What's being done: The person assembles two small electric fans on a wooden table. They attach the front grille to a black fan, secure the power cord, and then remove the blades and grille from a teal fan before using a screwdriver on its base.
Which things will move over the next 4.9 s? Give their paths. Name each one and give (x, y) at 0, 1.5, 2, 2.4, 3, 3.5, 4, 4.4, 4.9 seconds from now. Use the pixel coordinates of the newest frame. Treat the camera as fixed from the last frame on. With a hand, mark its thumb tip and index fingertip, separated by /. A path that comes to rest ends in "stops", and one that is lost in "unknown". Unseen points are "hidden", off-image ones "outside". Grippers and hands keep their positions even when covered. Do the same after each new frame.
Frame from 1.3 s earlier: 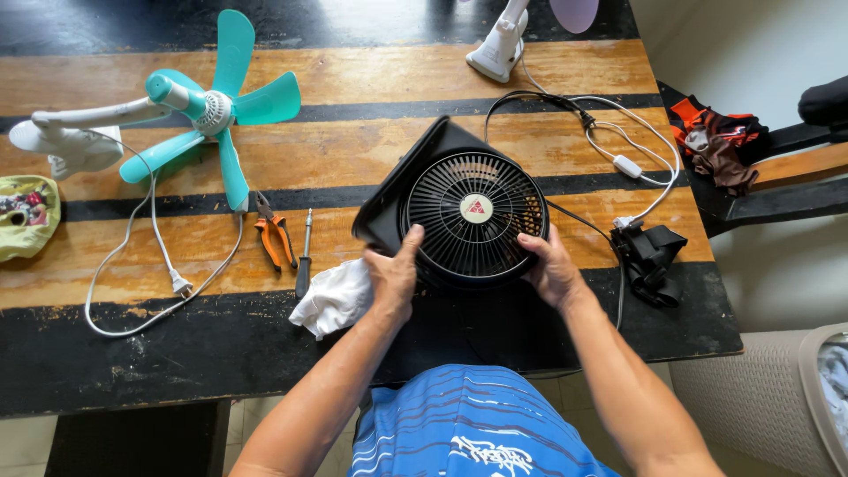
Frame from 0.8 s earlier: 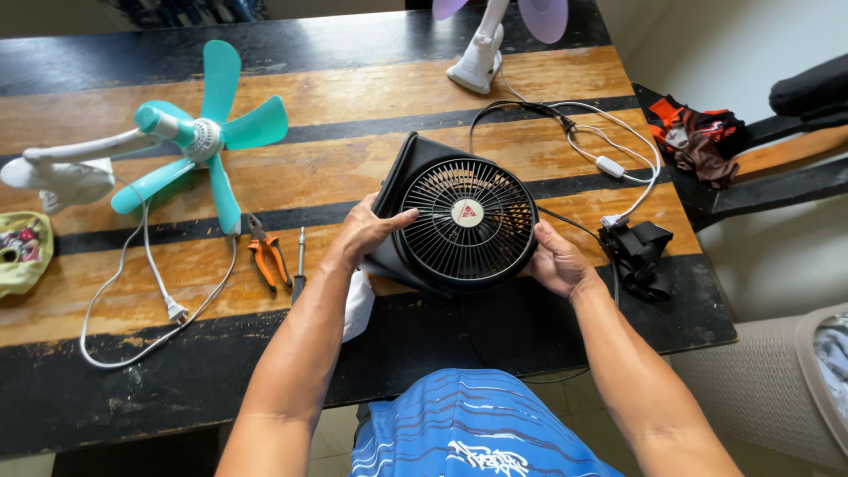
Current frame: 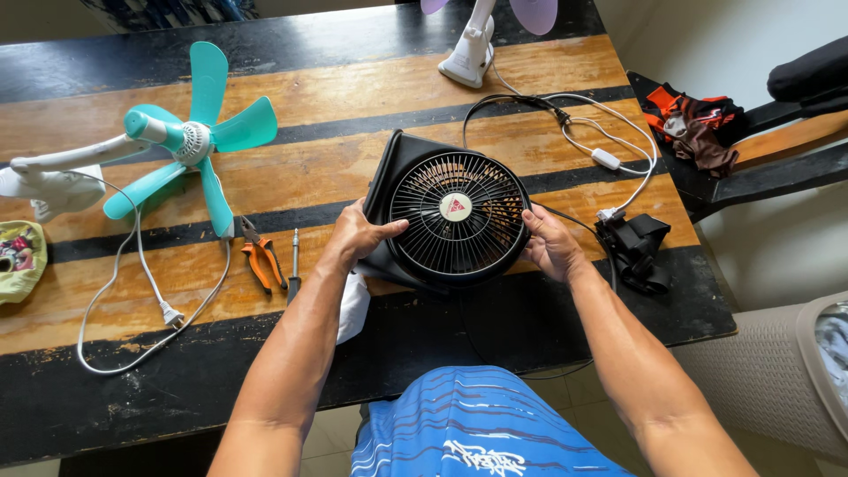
left hand: (406, 227)/(383, 203) (406, 247)/(408, 236) (405, 250)/(406, 234) (404, 250)/(408, 238) (406, 250)/(405, 231) (404, 254)/(402, 240) (402, 252)/(399, 245) (401, 254)/(397, 245) (402, 244)/(388, 232)
right hand: (526, 212)/(511, 204) (407, 244)/(441, 182) (411, 245)/(435, 181) (407, 246)/(432, 182) (430, 251)/(437, 194) (447, 267)/(444, 207) stops

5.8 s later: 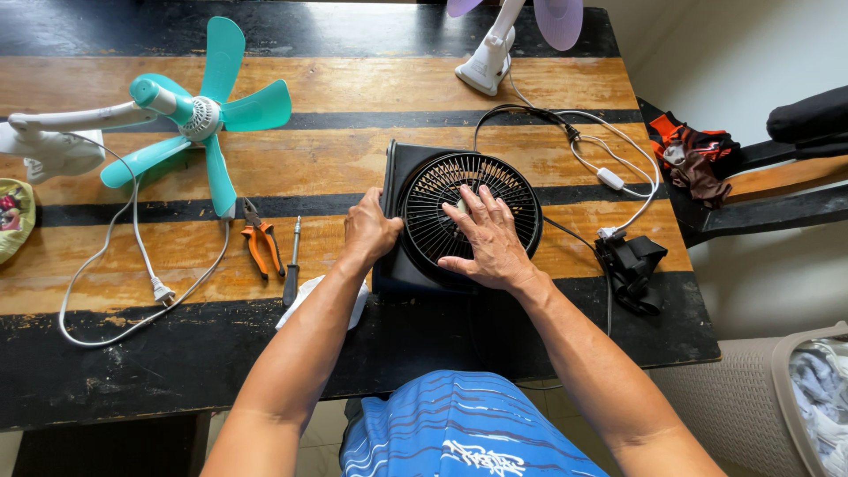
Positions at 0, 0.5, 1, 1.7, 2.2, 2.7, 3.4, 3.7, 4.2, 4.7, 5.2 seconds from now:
black desk fan: (458, 216) (459, 215) (459, 216) (460, 216) (442, 178) (399, 204) (399, 205) (398, 205) (397, 205) (402, 210) (413, 206)
left hand: (397, 222)/(380, 195) (411, 256)/(377, 202) (407, 254)/(379, 202) (391, 230)/(381, 209) (404, 228)/(403, 212) (398, 254)/(399, 275) (392, 257)/(387, 272) (391, 257)/(386, 271) (389, 257)/(384, 270) (423, 260)/(351, 226) (486, 239)/(385, 196)
right hand: (441, 265)/(445, 204) (441, 273)/(443, 207) (460, 261)/(459, 209) (507, 238)/(506, 228) (489, 193)/(520, 124) (436, 227)/(438, 146) (435, 240)/(460, 148) (431, 247)/(461, 151) (432, 259)/(466, 153) (471, 281)/(477, 244) (458, 271)/(469, 242)

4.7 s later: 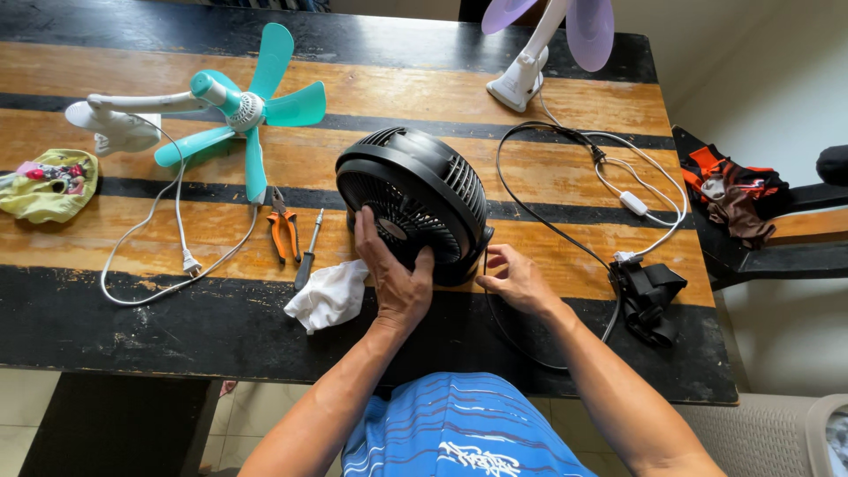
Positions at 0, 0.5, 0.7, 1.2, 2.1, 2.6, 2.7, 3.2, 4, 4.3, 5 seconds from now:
black desk fan: (412, 199) (420, 194) (416, 188) (413, 185) (449, 197) (449, 197) (449, 197) (411, 189) (381, 138) (381, 105) (386, 72)
left hand: (428, 249)/(364, 210) (488, 232)/(394, 181) (463, 221)/(375, 169) (438, 222)/(376, 179) (514, 204)/(509, 194) (411, 141)/(407, 125) (382, 148)/(364, 124) (359, 157)/(327, 109) (371, 139)/(350, 119) (377, 142)/(360, 127) (362, 121)/(353, 120)
right hand: (477, 279)/(488, 245) (465, 267)/(479, 240) (458, 270)/(464, 234) (540, 229)/(558, 195) (515, 250)/(514, 227) (507, 250)/(509, 251) (507, 239)/(506, 244) (437, 264)/(480, 186) (389, 211)/(441, 170) (384, 180)/(430, 145) (375, 136)/(403, 109)

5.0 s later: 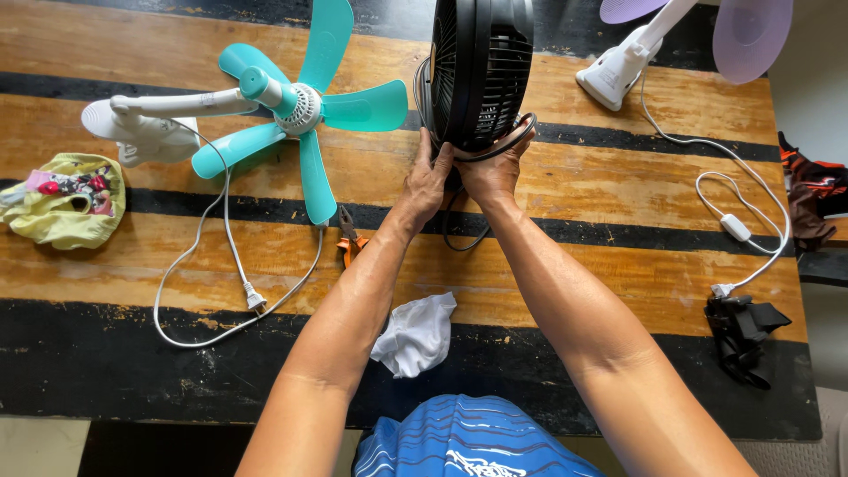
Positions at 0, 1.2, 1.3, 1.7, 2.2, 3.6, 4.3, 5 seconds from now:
black desk fan: (480, 80) (469, 60) (470, 64) (464, 71) stops
teal and white clip fan: (295, 107) (295, 107) (295, 107) (295, 107) (295, 107) (303, 142) (357, 180) (591, 268)
teal fan blade: (317, 182) (317, 182) (317, 182) (317, 182) (317, 182) (329, 221) (389, 268) (626, 346)
teal fan blade: (233, 150) (233, 150) (233, 150) (233, 150) (233, 150) (217, 189) (264, 258) (488, 359)
left hand: (449, 143)/(422, 128) (447, 146)/(414, 129) (443, 152)/(428, 135) (417, 186)/(400, 173) (340, 202)/(337, 196) (258, 134)/(252, 127) (299, 182)/(293, 173) (576, 286)/(549, 252)
right hand: (445, 146)/(480, 114) (448, 150)/(507, 114) (452, 149)/(510, 116) (458, 155)/(509, 127) (430, 180)/(442, 148) (338, 226)/(332, 206) (381, 254)/(375, 228) (584, 303)/(567, 273)

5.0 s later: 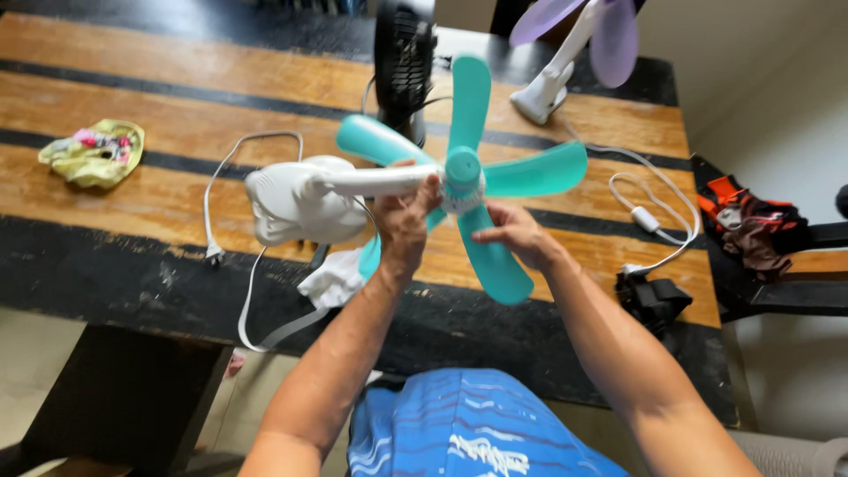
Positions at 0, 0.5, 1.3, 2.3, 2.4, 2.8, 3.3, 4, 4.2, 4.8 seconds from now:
teal and white clip fan: (461, 186) (555, 235) (531, 230) (500, 222) (501, 221) (508, 215) (508, 211) (490, 193) (489, 202) (481, 224)
teal fan blade: (496, 260) (600, 312) (583, 303) (532, 292) (532, 289) (531, 283) (537, 282) (539, 269) (552, 284) (565, 310)
teal fan blade: (371, 254) (520, 272) (491, 278) (478, 254) (481, 251) (466, 260) (449, 271) (435, 264) (431, 262) (419, 281)
left hand: (431, 180)/(419, 163) (524, 220)/(519, 212) (469, 212)/(481, 214) (450, 196)/(460, 204) (459, 206)/(467, 207) (530, 223)/(482, 204) (528, 218)/(483, 204) (507, 196)/(466, 187) (511, 205)/(469, 188) (505, 235)/(474, 211)
right hand: (474, 235)/(465, 215) (553, 274)/(549, 264) (541, 265)/(536, 246) (526, 232)/(497, 251) (525, 231)/(497, 250) (531, 229)/(504, 242) (526, 224)/(508, 242) (542, 223)/(525, 239) (546, 237)/(563, 243) (546, 209)/(513, 245)

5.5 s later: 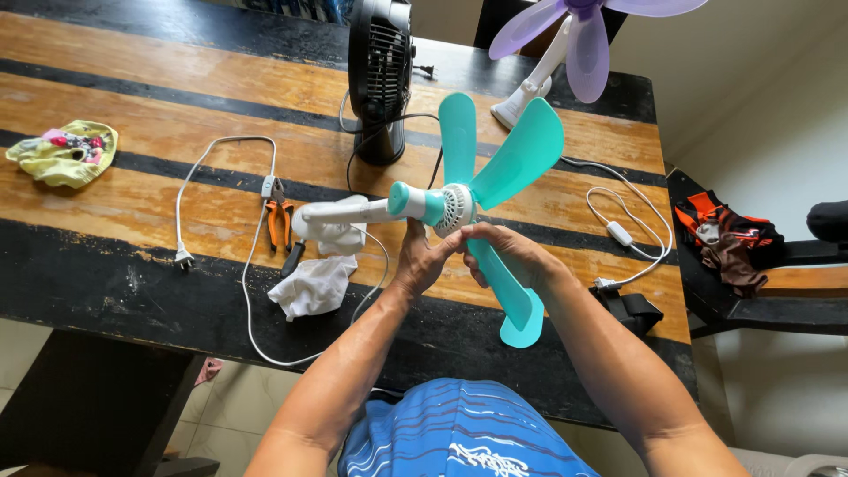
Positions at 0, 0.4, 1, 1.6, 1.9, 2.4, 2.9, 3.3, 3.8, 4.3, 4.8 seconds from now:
teal and white clip fan: (449, 208) (455, 193) (466, 183) (473, 183) (474, 178) (448, 178) (450, 202) (449, 214) (446, 195) stops
teal fan blade: (504, 284) (507, 290) (519, 268) (510, 255) (509, 255) (507, 288) (501, 307) stops
left hand: (463, 234)/(433, 197) (470, 197)/(443, 183) (490, 188)/(462, 182) (494, 179)/(459, 172) (495, 180)/(463, 171) (467, 176)/(432, 164) (471, 209)/(443, 189) (461, 229)/(440, 195) (462, 193)/(441, 184) (468, 194)/(452, 186) (470, 196)/(438, 189)
right hand: (467, 226)/(459, 246) (473, 217)/(461, 237) (492, 198)/(476, 219) (497, 199)/(479, 220) (495, 198)/(477, 222) (495, 249)/(511, 245) (516, 234)/(525, 228) (477, 211)/(462, 239) (471, 210)/(453, 237) (473, 204)/(457, 233) (477, 204)/(462, 232)

